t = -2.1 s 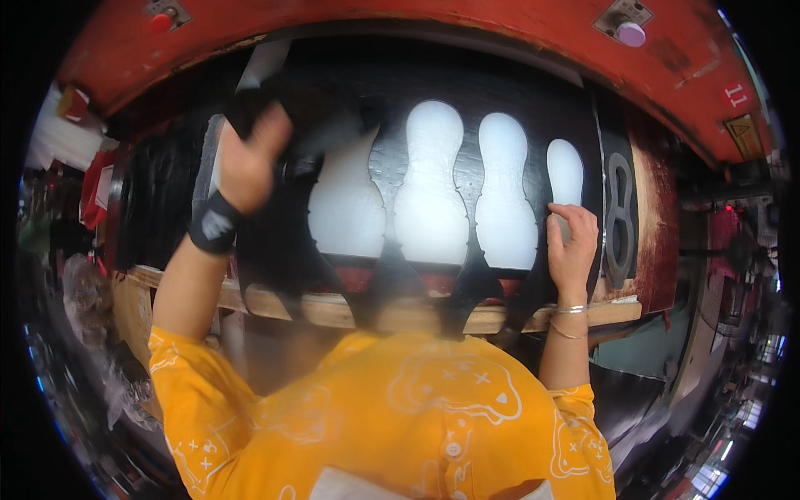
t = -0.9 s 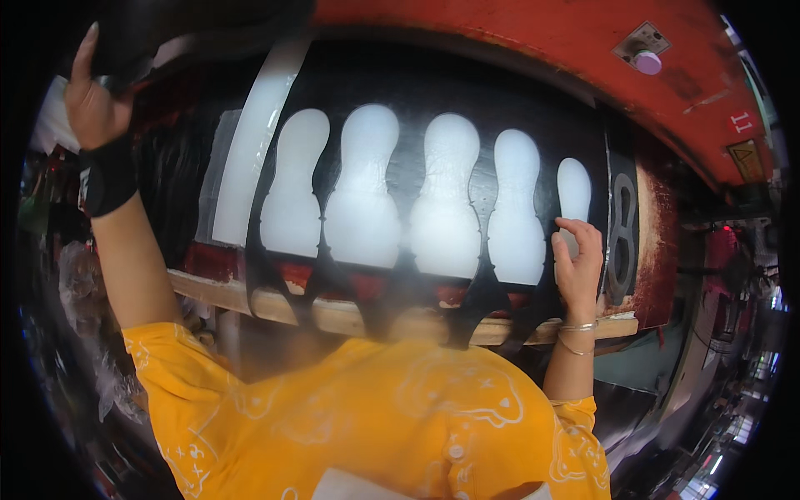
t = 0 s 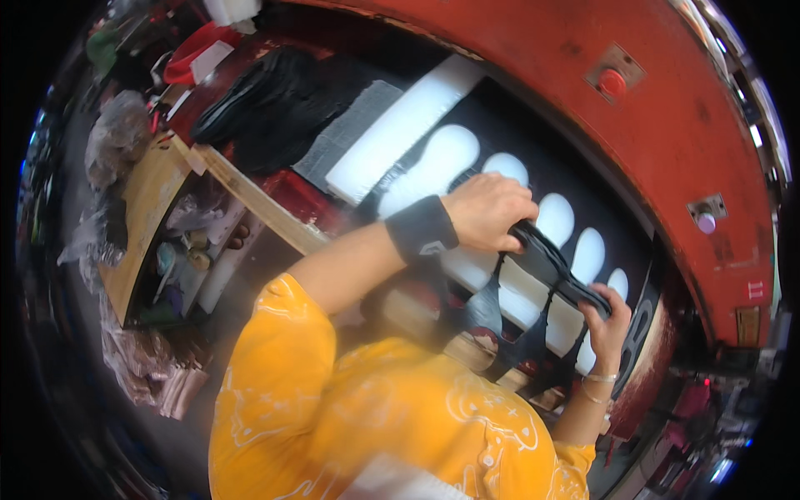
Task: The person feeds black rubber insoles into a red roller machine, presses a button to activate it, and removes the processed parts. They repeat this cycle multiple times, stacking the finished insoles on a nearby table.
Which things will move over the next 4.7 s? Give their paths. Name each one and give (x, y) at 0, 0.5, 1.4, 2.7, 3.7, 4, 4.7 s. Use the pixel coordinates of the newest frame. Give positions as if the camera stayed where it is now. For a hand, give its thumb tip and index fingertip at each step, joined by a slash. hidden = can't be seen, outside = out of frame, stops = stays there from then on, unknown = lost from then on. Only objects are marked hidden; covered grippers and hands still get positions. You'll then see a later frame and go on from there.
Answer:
stack of black rubber insoles: (554, 265) (552, 278) (531, 283) (568, 303) (620, 256) (611, 266) (486, 199)
left hand: (517, 245)/(521, 223) (508, 250)/(534, 235) (487, 245)/(507, 239) (582, 323)/(587, 313) (609, 264)/(587, 272) (591, 286)/(579, 287) (446, 213)/(433, 167)
right hand: (580, 303)/(589, 285) (567, 302)/(583, 276) (572, 305)/(570, 288) (556, 247)/(550, 234) (523, 453)/(511, 457) (563, 451)/(561, 452) (551, 265)/(570, 223)

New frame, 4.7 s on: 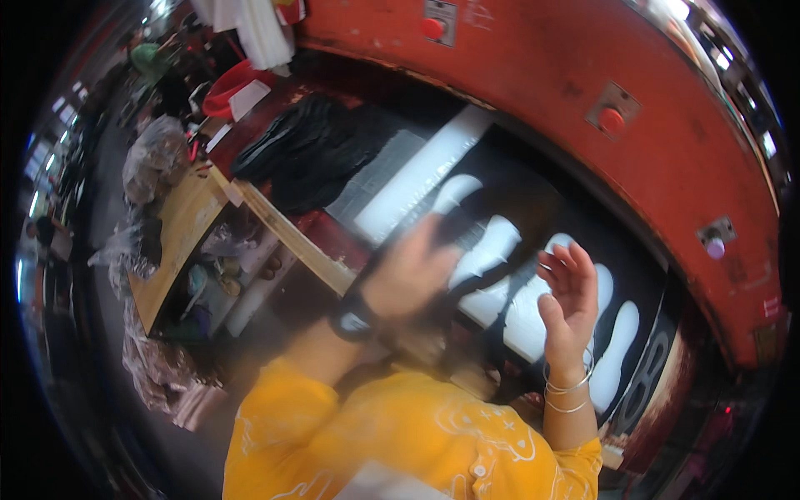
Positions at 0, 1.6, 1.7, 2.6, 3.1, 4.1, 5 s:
grey sole-shaped cutting die: (648, 371) (654, 367) (656, 362) (473, 218) (484, 233) (502, 165) hidden
black rubber sheet with cutouts: (531, 256) (513, 276) (515, 276) (495, 300) (491, 307) (513, 218) (513, 218)
sliding tray with white cutting board: (512, 262) (512, 262) (512, 262) (512, 262) (512, 262) (526, 224) (541, 200)
left hand: (443, 244)/(434, 202) (438, 257)/(451, 229) (439, 257)/(449, 229) (439, 261)/(426, 239) (432, 259)/(421, 238) (469, 298)/(481, 269) (511, 245)/(515, 219)
right hand: (544, 293)/(564, 252) (637, 388)/(655, 373) (636, 384)/(655, 367) (499, 277)/(490, 239) (524, 294)/(545, 244) (591, 253)/(605, 239) (583, 296)/(606, 270)

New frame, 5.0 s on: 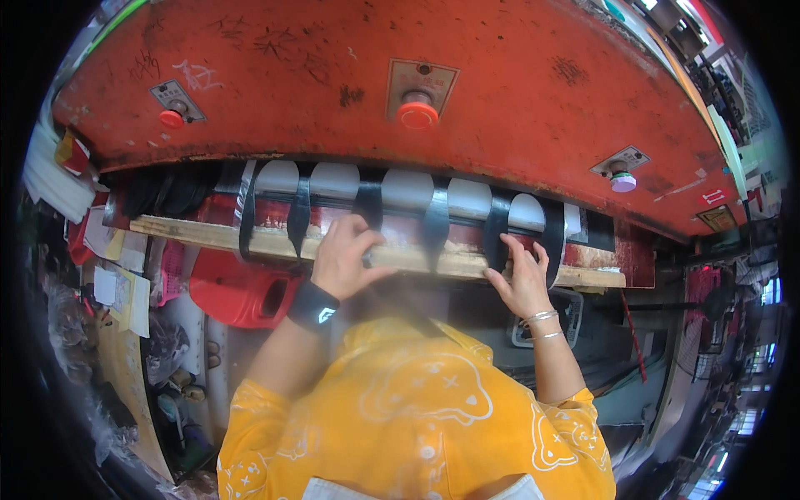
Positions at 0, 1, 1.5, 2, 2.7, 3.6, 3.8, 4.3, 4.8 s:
grey sole-shaped cutting die: hidden (314, 250) (464, 296) (493, 237) (493, 237) (493, 237) (493, 237) (573, 279) (593, 322)
black rubber sheet with cutouts: (371, 197) (433, 255) (390, 283) (413, 212) (413, 212) (413, 212) (413, 212) (399, 322) (408, 338)
sliding tray with white cutting board: (402, 190) (400, 245) (400, 245) (405, 226) (432, 193) (414, 202) (407, 219) (406, 247) (406, 247)
left hand: (387, 269)/(378, 241) (308, 282)/(246, 228) (291, 293)/(255, 246) (315, 309)/(305, 283) (389, 270)/(383, 248) (381, 307)/(376, 292) (378, 346)/(376, 334) (380, 361)/(391, 338) (501, 354)/(522, 308)
right hand: (491, 274)/(505, 237) (334, 282)/(316, 226) (493, 321)/(481, 271) (521, 262)/(538, 220) (606, 205)/(631, 202) (553, 277)/(561, 271) (494, 278)/(512, 232) (556, 309)/(584, 277) (563, 293)/(581, 271)

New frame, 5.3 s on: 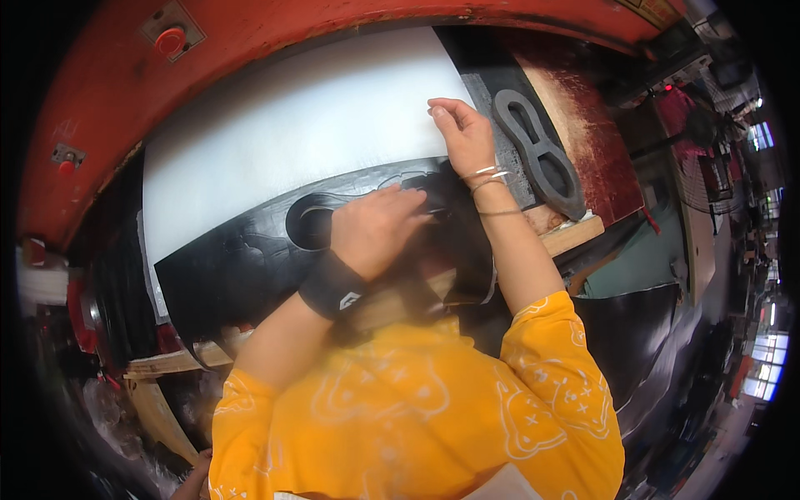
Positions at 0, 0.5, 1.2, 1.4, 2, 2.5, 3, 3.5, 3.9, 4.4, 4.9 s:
black rubber sheet with cutouts: (294, 262) (266, 252) (353, 252) (353, 252) (353, 252) (353, 252) (353, 252) (353, 252) (353, 252) hidden hidden
stack of black rubber insoles: (344, 215) (364, 185) (296, 229) (283, 239) (290, 254) (73, 289) (260, 176) (233, 138) (263, 191) (240, 169) (190, 231)
left hand: (420, 220)/(419, 196) (394, 194)/(395, 174) (123, 175)/(126, 150) (271, 256)/(263, 216) (315, 279)/(295, 227) (47, 348)/(44, 314) (251, 241)/(179, 191) (196, 199)/(195, 171) (178, 261)/(218, 240) (217, 201)/(237, 189) (142, 260)/(150, 262)
right hand: (435, 112)/(430, 105) (435, 197)/(455, 131) (466, 176)/(503, 115) (352, 169)/(358, 118) (353, 177)/(346, 160) (357, 171)/(349, 157) (242, 196)/(244, 172) (198, 162)/(217, 131) (240, 140)/(244, 142) (229, 188)/(241, 180) (241, 205)/(253, 206)

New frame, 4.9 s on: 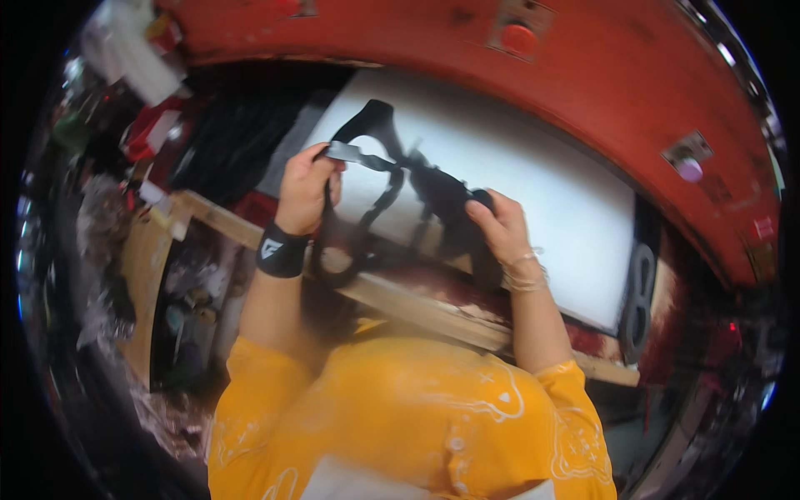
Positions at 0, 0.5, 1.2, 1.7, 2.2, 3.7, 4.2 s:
stack of black rubber insoles: (375, 169) (379, 217) (420, 216) (216, 109) hidden hidden hidden
black rubber centre offcuts: (462, 219) (457, 233) (449, 237) (463, 248) (474, 243) hidden hidden
left hand: (332, 157)/(341, 167) (364, 208)/(367, 199) (440, 163)/(437, 185) (164, 90)/(187, 94) (244, 83)/(239, 70) (463, 361)/(463, 361) (417, 442)/(419, 440)
right hand: (470, 203)/(467, 208) (454, 222)/(457, 221) (449, 213)/(456, 214) (469, 212)/(485, 228) (477, 211)/(494, 229) (608, 418)/(611, 418) (459, 413)/(462, 395)

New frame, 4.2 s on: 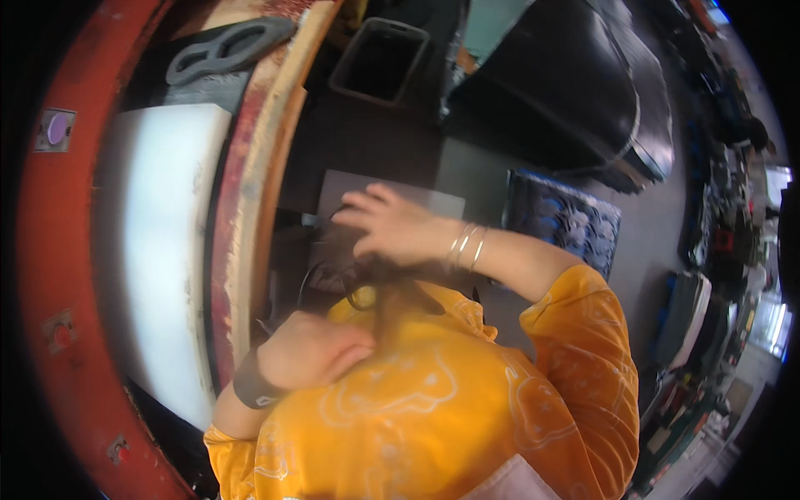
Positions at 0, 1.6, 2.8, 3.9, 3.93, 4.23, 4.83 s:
black rubber sheet with cutouts: hidden (684, 283) (584, 245) (590, 241) stops
uncut black rubber sheet: (556, 87) (556, 87) (556, 87) (556, 87) (556, 87) (556, 87) (564, 72)
left hand: (364, 351)/(363, 346) (733, 196)/(735, 203) (502, 169)/(512, 161) (518, 178)/(526, 169) (516, 176)/(524, 168) (481, 173)/(485, 165) (482, 58)/(470, 40)
right hand: (389, 244)/(360, 248) (699, 396)/(701, 392) (510, 279)/(507, 290) (505, 289)/(499, 294) (505, 289)/(499, 294) (474, 294)/(470, 301) (620, 200)/(615, 198)

